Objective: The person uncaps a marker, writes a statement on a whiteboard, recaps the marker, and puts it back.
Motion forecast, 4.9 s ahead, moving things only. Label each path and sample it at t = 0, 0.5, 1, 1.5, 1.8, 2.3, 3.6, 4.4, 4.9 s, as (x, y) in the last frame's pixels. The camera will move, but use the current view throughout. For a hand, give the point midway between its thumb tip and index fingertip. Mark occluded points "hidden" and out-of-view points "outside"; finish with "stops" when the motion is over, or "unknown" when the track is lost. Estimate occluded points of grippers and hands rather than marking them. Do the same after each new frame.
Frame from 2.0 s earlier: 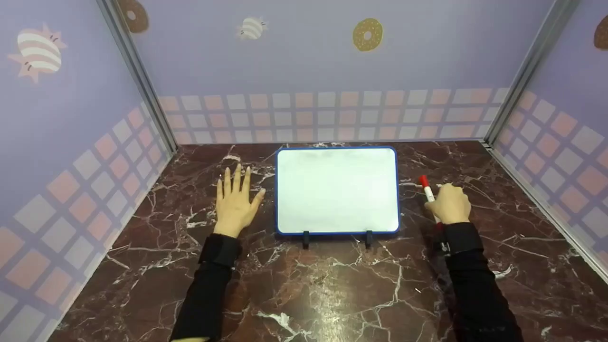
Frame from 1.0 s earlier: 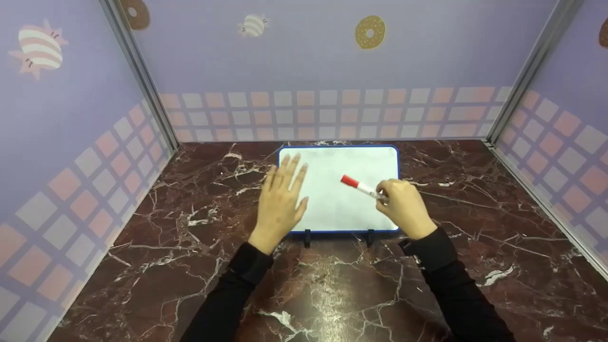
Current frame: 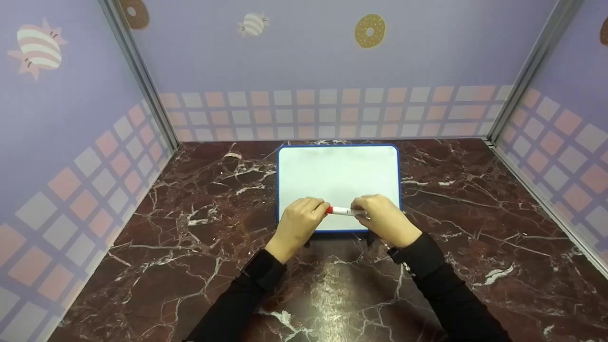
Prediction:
white marker with red end: (348, 212) (347, 210) (348, 208) (353, 204) (357, 200) (358, 199) (356, 202) stops
red marker cap: (328, 209) (327, 208) (328, 208) (322, 202) (312, 193) (260, 175) (234, 214) stops
left hand: (324, 204) (325, 203) (325, 202) (321, 197) (308, 189) (259, 171) (231, 211) (232, 205) (262, 170)
right hand: (350, 210) (349, 207) (351, 205) (356, 202) (361, 199) (362, 199) (361, 202) stops

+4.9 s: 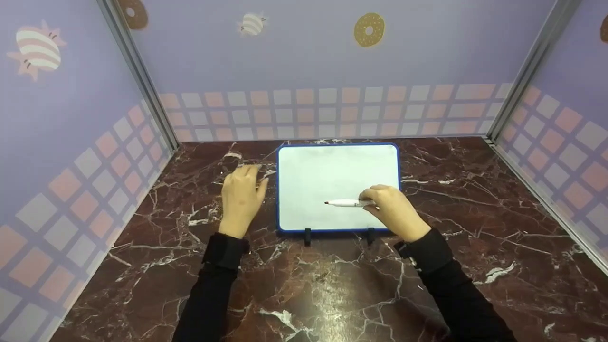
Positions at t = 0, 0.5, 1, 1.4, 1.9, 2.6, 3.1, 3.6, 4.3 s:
white marker with red end: (353, 203) (345, 209) (341, 217) (342, 213) (347, 201) (351, 204) (353, 199) (342, 190) (319, 180)
left hand: (262, 170) (324, 200) (331, 213) (330, 210) (327, 201) (330, 202) (288, 170) (276, 183) (277, 187)
right hand: (358, 201) (349, 207) (342, 213) (342, 210) (349, 191) (340, 199) (346, 192) (325, 180) (306, 174)

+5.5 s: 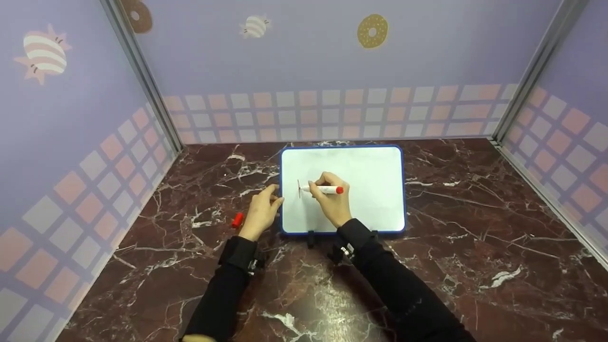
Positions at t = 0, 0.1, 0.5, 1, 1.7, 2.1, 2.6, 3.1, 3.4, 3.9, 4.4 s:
white marker with red end: (323, 189) (323, 190) (330, 186) (329, 187) (333, 191) (335, 189) (336, 194) (341, 184) (340, 182) (342, 190) (348, 183)
right hand: (311, 182) (312, 183) (318, 179) (318, 181) (323, 184) (326, 182) (325, 188) (331, 177) (329, 175) (332, 184) (338, 176)

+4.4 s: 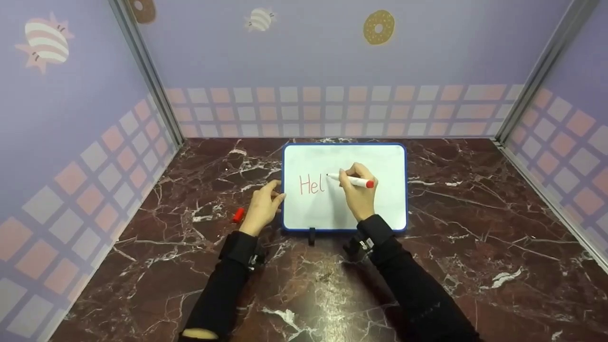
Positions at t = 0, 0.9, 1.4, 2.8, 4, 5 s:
white marker with red end: (351, 181) (357, 187) (358, 184) (382, 188) (381, 189) (388, 186)
right hand: (340, 173) (349, 180) (350, 178) (372, 180) (372, 182) (378, 179)

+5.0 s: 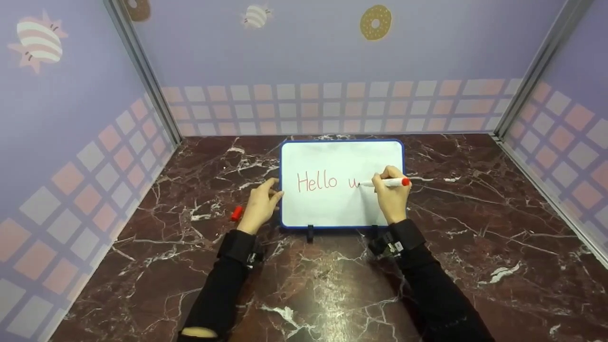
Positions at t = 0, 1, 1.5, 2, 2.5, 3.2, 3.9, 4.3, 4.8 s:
white marker with red end: (386, 182) (394, 182) (396, 179) (399, 180) (400, 181) (411, 177) (407, 177) (409, 178) (418, 177)
right hand: (376, 176) (387, 176) (388, 172) (392, 173) (394, 176) (402, 169) (397, 169) (401, 174) (410, 171)

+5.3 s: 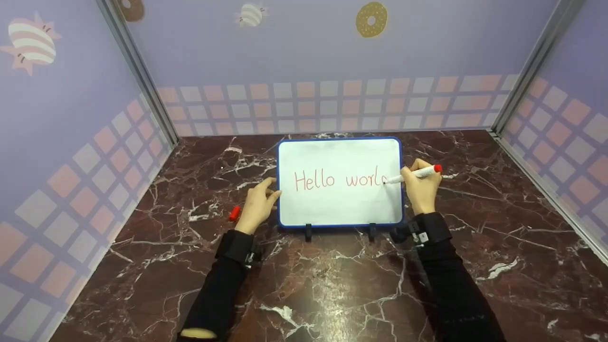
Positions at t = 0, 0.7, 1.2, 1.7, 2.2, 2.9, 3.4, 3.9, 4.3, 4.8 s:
white marker with red end: (413, 175) (417, 172) (416, 175) (424, 171) (422, 172) (423, 174) (422, 174) (456, 175) (463, 181) (464, 181)
left hand: (277, 182) (277, 182) (277, 182) (277, 182) (277, 182) (277, 182) (277, 182) (276, 182) (250, 186) (233, 208)
right hand: (405, 170) (407, 163) (409, 170) (415, 163) (413, 165) (416, 169) (416, 169) (447, 166) (453, 170) (454, 170)

